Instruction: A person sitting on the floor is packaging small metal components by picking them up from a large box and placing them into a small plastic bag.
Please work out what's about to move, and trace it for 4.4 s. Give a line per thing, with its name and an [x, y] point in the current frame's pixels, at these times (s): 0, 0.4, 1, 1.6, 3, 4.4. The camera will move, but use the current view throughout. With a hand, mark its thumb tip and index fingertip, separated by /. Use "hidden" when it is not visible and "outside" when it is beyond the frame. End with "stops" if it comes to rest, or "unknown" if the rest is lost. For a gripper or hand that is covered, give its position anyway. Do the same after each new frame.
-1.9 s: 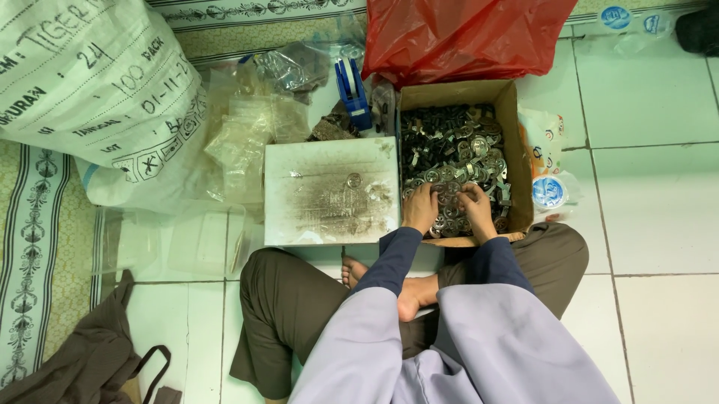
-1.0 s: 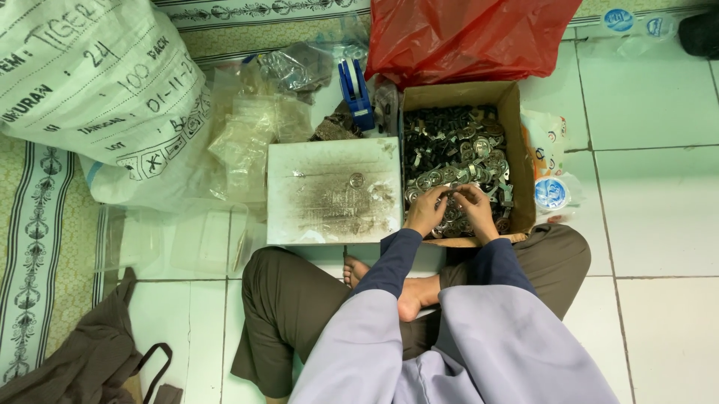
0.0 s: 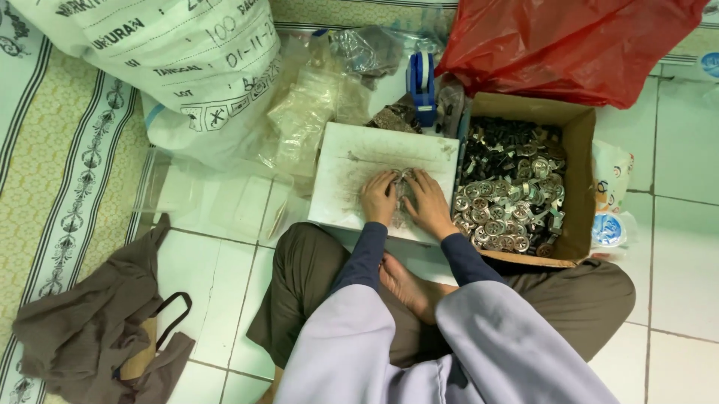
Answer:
round silver metal piece: hidden hidden hidden hidden [502, 201] [483, 187]
left hand: [393, 182]/[395, 173] [398, 184]/[397, 172] [398, 181]/[397, 169] [482, 220]/[491, 194] [494, 200]/[495, 196] [473, 195]/[480, 186]
right hand: [404, 197]/[406, 175] [405, 198]/[408, 176] [423, 185]/[429, 164] [485, 227]/[504, 202] [507, 206]/[508, 200] [487, 198]/[489, 188]

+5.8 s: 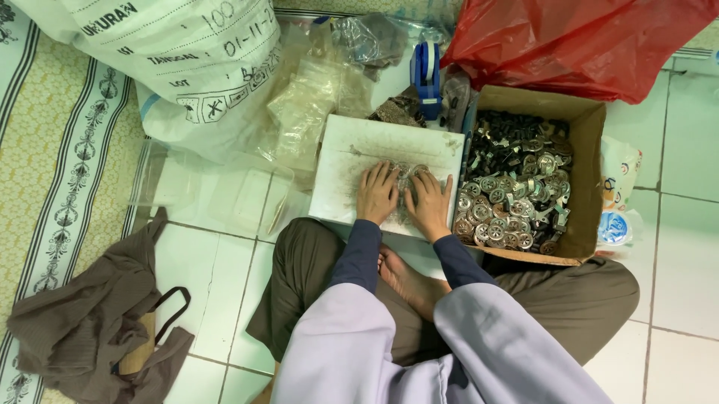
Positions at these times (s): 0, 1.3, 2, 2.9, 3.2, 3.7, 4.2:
round silver metal piece: hidden hidden hidden hidden [523, 210] [517, 201] [512, 200]
left hand: [395, 182]/[398, 169] [400, 184]/[404, 167] [492, 202]/[489, 172] [483, 226]/[481, 211] [488, 214]/[484, 201] [499, 203]/[493, 195] [511, 203]/[506, 193]
right hand: [405, 187]/[412, 176] [407, 188]/[413, 174] [502, 199]/[521, 180] [499, 221]/[504, 205] [514, 210]/[518, 200] [517, 201]/[536, 186] [518, 202]/[517, 199]

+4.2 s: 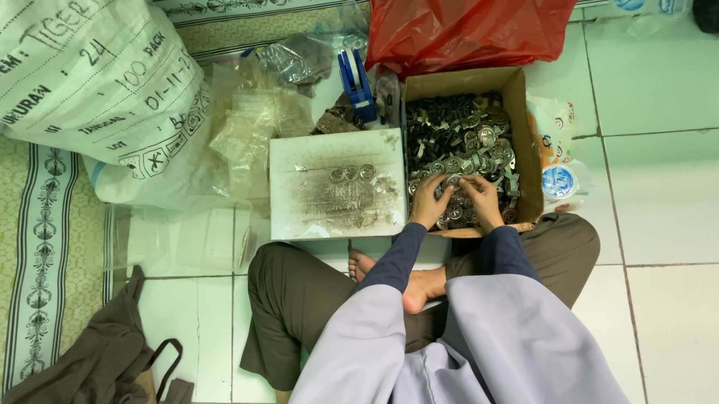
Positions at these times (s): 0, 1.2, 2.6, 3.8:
round silver metal piece: [454, 180] [421, 177] [366, 185] hidden
left hand: [451, 183]/[447, 174] [420, 185]/[415, 178] [367, 191]/[357, 184] [383, 191]/[377, 185]
right hand: [460, 180]/[461, 177] [426, 175]/[424, 174] [370, 191]/[367, 177] [407, 184]/[409, 169]

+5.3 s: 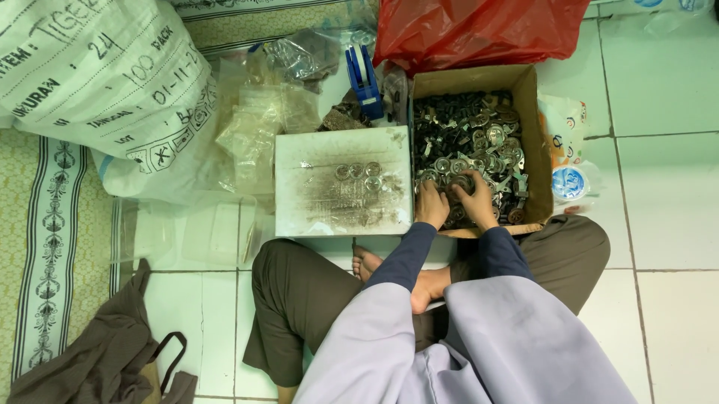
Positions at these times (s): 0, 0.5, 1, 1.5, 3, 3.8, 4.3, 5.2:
round silver metal piece: [461, 182] [449, 184] [450, 181] [454, 181] [349, 187] [352, 187] stops
left hand: [441, 192]/[435, 188] [443, 184]/[440, 178] [444, 185]/[442, 181] [449, 183]/[450, 183] [348, 189]/[341, 170] [353, 193]/[350, 175] [355, 194]/[343, 172] [436, 207]/[441, 183]
right hand: [454, 184]/[460, 172] [455, 198]/[450, 186] [449, 186]/[452, 177] [456, 183]/[454, 178] [354, 198]/[355, 177] [361, 196]/[357, 175] [360, 196]/[370, 167] [440, 208]/[450, 172]

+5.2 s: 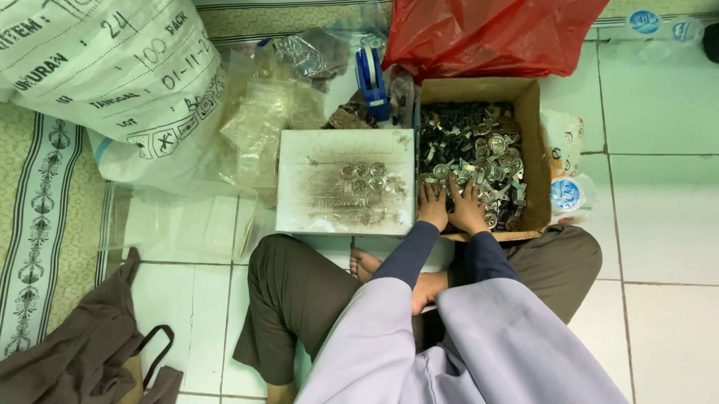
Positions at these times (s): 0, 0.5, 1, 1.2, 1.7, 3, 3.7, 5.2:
round silver metal piece: hidden hidden [451, 186] [449, 181] [449, 186] [459, 184] [345, 187] hidden
left hand: [436, 212]/[442, 188] [436, 208]/[439, 194] [440, 192]/[438, 180] [443, 189]/[442, 182] [447, 188]/[445, 181] [455, 190]/[451, 185] [337, 187]/[336, 180] [350, 189]/[341, 172]
right hand: [440, 213]/[452, 178] [456, 196]/[452, 180] [465, 186]/[460, 178] [460, 186]/[458, 175] [454, 189]/[452, 185] [464, 185]/[462, 183] [374, 187]/[369, 176] [359, 200]/[360, 178]

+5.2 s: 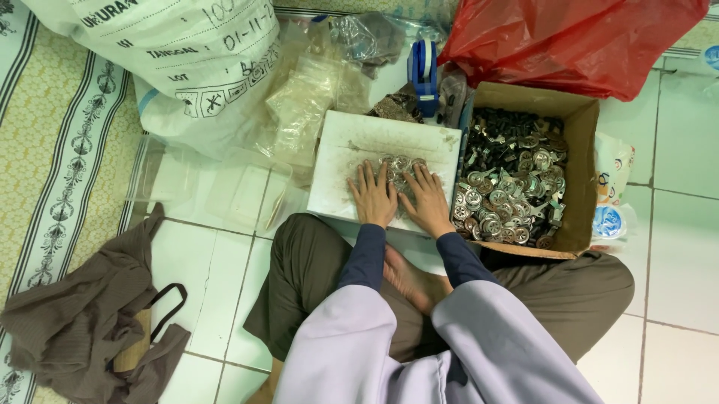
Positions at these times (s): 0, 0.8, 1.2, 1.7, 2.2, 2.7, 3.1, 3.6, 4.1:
left hand: [392, 181]/[385, 162] [461, 178]/[450, 156] [474, 221]/[483, 190] [472, 220]/[476, 197] [485, 215]/[480, 192] [480, 215]/[484, 205] [503, 204]/[495, 192] [490, 190]/[489, 190] [483, 189]/[487, 186]
right hand: [400, 193]/[404, 172] [522, 187]/[550, 177] [483, 220]/[505, 194] [496, 217]/[501, 202] [504, 209]/[502, 202] [499, 211]/[506, 199] [514, 196]/[519, 190] [507, 196]/[515, 190] [513, 198]/[516, 190]

